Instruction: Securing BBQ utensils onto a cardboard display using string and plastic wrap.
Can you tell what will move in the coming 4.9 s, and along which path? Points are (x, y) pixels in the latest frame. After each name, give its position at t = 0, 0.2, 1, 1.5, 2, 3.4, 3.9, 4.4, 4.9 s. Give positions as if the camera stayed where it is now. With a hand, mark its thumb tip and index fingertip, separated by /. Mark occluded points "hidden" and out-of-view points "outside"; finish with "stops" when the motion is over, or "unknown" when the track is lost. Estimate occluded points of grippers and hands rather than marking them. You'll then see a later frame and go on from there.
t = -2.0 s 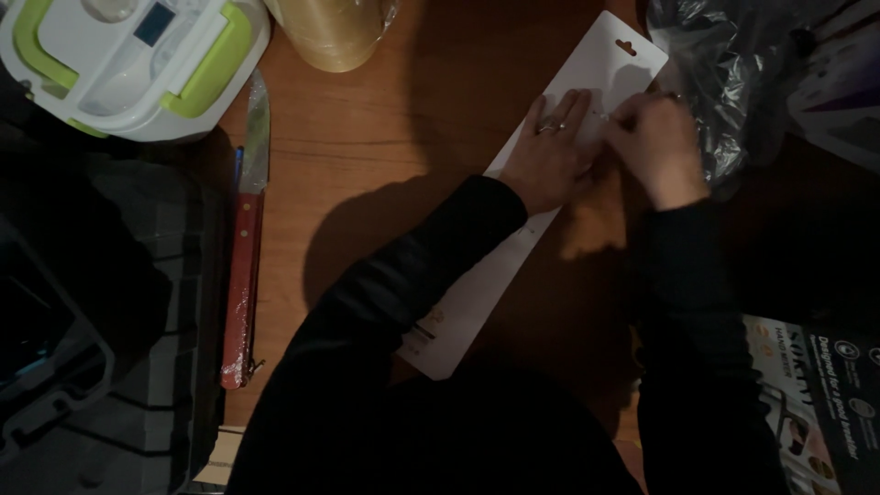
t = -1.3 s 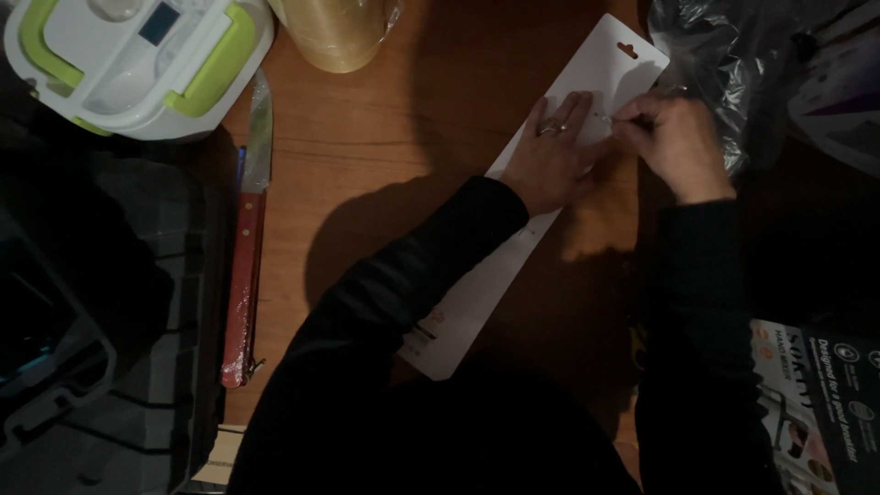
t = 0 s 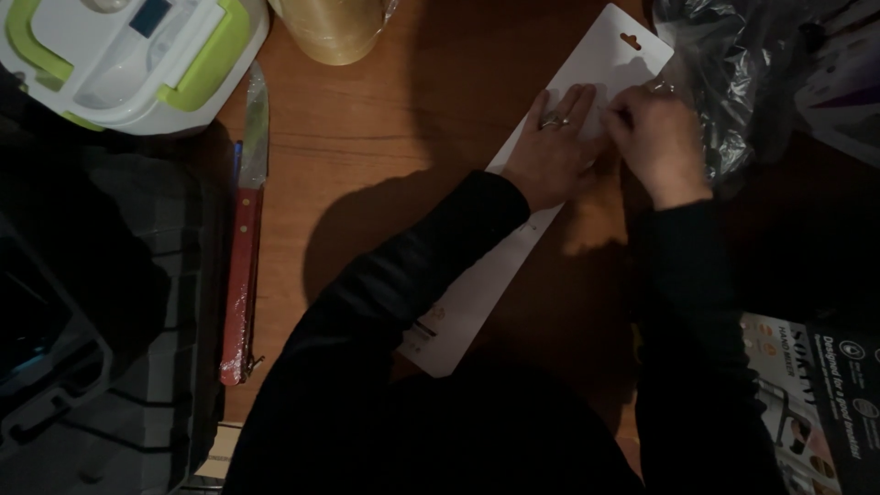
cardboard display card with BBQ fork attached: (532, 195) (532, 195) (539, 199) (532, 199) (531, 185) (526, 172) stops
left hand: (599, 173)/(603, 142) (597, 174)/(603, 141) (521, 206)/(540, 174) (522, 199)/(509, 117) (525, 202)/(521, 168) (523, 186)/(521, 146) (523, 185)/(520, 145) (520, 184)/(518, 145) (519, 191)/(513, 137)
right hand: (605, 118)/(615, 108) (607, 117)/(619, 107) (561, 230)/(575, 215) (551, 229)/(564, 217) (558, 220)/(574, 212) (552, 202)/(553, 196) (537, 211)/(560, 193) (550, 205)/(553, 197) (551, 206)/(550, 199)

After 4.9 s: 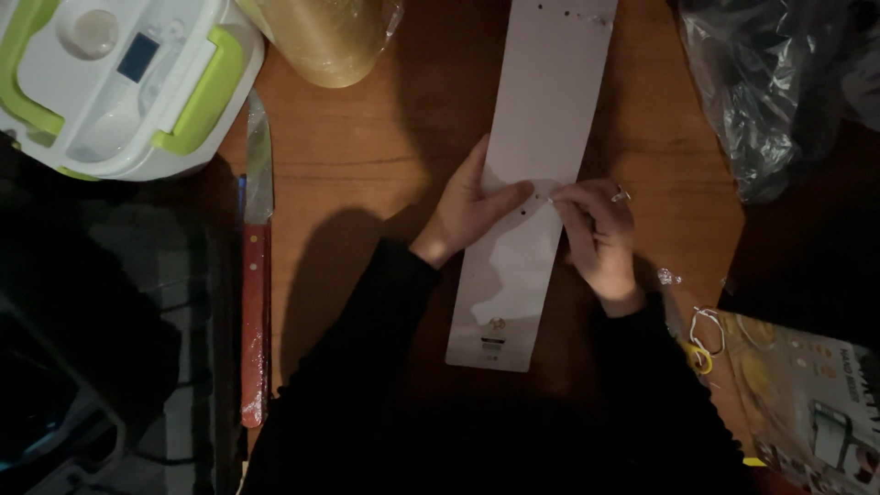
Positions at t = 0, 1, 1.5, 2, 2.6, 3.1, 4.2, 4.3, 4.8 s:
cardboard display card with BBQ fork attached: (531, 165) (523, 154) (528, 158) (527, 159) (531, 161) (532, 164) (550, 188) (539, 193) (528, 204)
left hand: (525, 187)/(516, 128) (520, 176)/(509, 134) (524, 180)/(509, 135) (524, 181)/(508, 134) (526, 183)/(520, 137) (527, 186)/(517, 133) (509, 178)/(514, 160) (505, 189)/(503, 158) (497, 251)/(497, 216)
right hand: (561, 201)/(560, 194) (552, 203)/(559, 186) (551, 193)/(564, 185) (551, 193)/(562, 186) (553, 195)/(555, 187) (553, 198)/(576, 172) (504, 261)/(512, 242) (505, 268)/(510, 242) (536, 257)/(540, 223)

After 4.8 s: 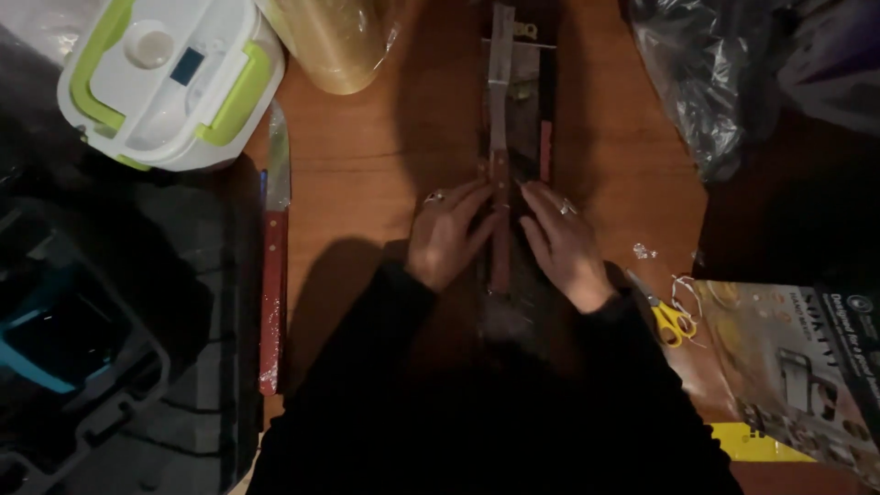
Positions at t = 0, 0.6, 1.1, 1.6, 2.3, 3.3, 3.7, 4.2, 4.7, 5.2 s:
cardboard display card with BBQ fork attached: (518, 176) (519, 199) (517, 198) (515, 201) (518, 194) stops
BBQ knife with red wooden handle: (275, 245) (275, 245) (275, 245) (275, 245) (324, 262) (550, 169) (542, 170) (540, 167) (534, 169) (532, 168)
left hand: (492, 214)/(491, 183) (505, 225)/(502, 183) (500, 221)/(499, 184) (376, 193)/(324, 156) (330, 251)/(311, 223) (521, 151)/(512, 122) (516, 154)/(512, 134) (512, 157)/(507, 140) (515, 157)/(509, 143) (521, 160)/(511, 146)
right hand: (527, 219)/(528, 187) (528, 231)/(526, 202) (563, 228)/(551, 223) (559, 232)/(549, 224) (555, 232)/(547, 224) (549, 213)/(564, 175) (548, 203)/(557, 179) (549, 200)/(554, 176) (544, 200)/(544, 183) (533, 208)/(540, 185)

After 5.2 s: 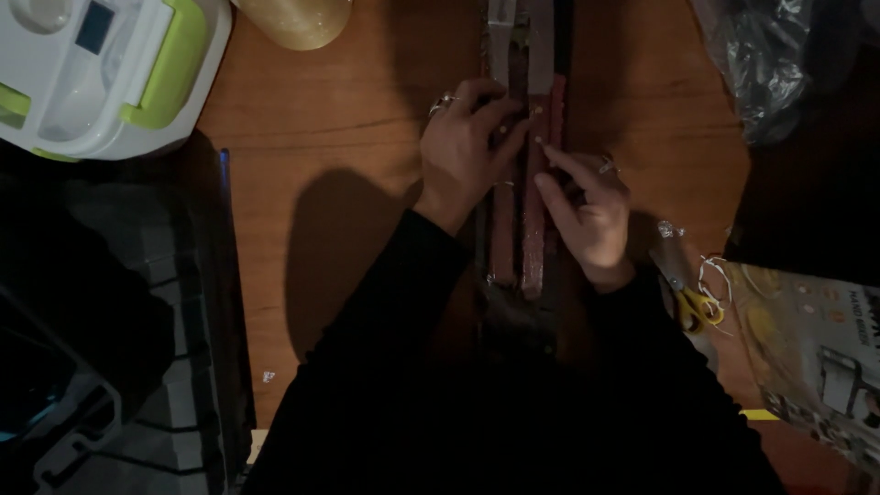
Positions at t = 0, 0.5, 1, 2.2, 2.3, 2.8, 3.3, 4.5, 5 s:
white twist tie: hidden hidden hidden hidden hidden hidden hidden (579, 170) (584, 189)
left hand: (526, 122)/(514, 105) (526, 121)/(515, 104) (518, 125)/(513, 105) (520, 121)/(515, 104) (518, 121)/(513, 104) (513, 125)/(505, 107) (513, 120)/(507, 103) (558, 161)/(569, 148) (555, 187)/(572, 179)
right hand: (541, 178)/(549, 151) (533, 186)/(544, 151) (515, 220)/(529, 165) (547, 196)/(557, 156) (580, 184)/(591, 153) (729, 258)/(743, 290) (720, 283)/(729, 294) (582, 219)/(593, 193) (601, 209)/(613, 173)

